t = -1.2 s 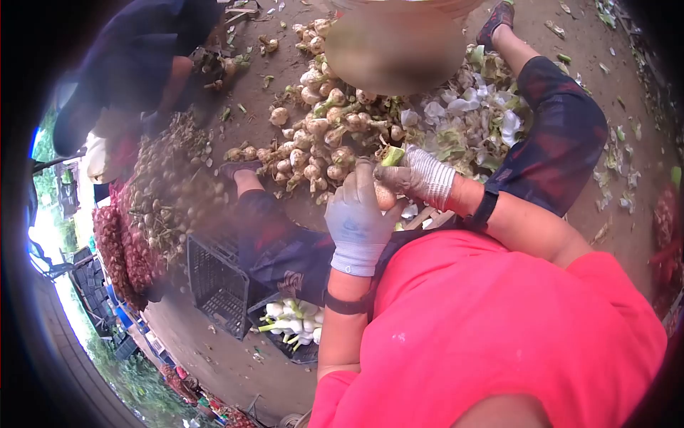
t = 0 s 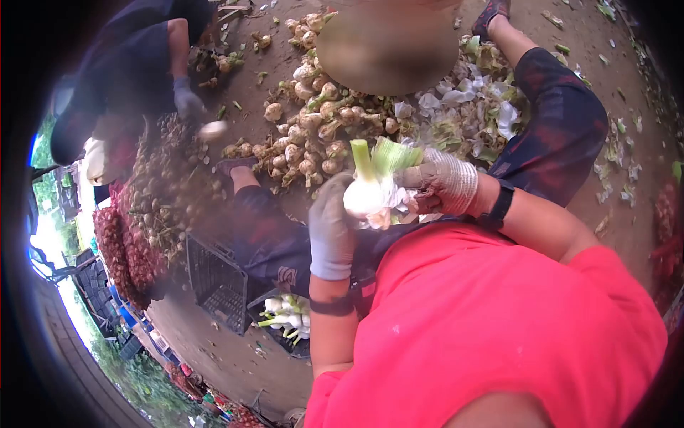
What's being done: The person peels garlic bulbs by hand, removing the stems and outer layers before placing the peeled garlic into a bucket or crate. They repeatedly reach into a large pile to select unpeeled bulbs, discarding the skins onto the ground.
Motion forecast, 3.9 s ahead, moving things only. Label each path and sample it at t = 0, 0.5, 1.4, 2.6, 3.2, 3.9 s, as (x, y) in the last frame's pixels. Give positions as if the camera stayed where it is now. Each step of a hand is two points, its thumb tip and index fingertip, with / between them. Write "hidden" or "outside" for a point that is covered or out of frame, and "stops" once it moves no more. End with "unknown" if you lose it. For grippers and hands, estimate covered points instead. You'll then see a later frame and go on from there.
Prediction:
garlic bulb with green stem: (366, 197) (380, 206) hidden hidden hidden hidden
garlic bulb with green stem: hidden hidden hidden (383, 231) (379, 206) (337, 203)
left hand: (355, 196)/(351, 177) (346, 187)/(356, 186) (273, 273)/(266, 267) (391, 232)/(364, 212) (350, 196)/(345, 180) (288, 197)/(312, 169)
right hand: (394, 180)/(380, 184) (414, 155)/(420, 148) (471, 157)/(463, 155) (382, 209)/(387, 212) (395, 205)/(388, 209) (427, 239)/(417, 234)

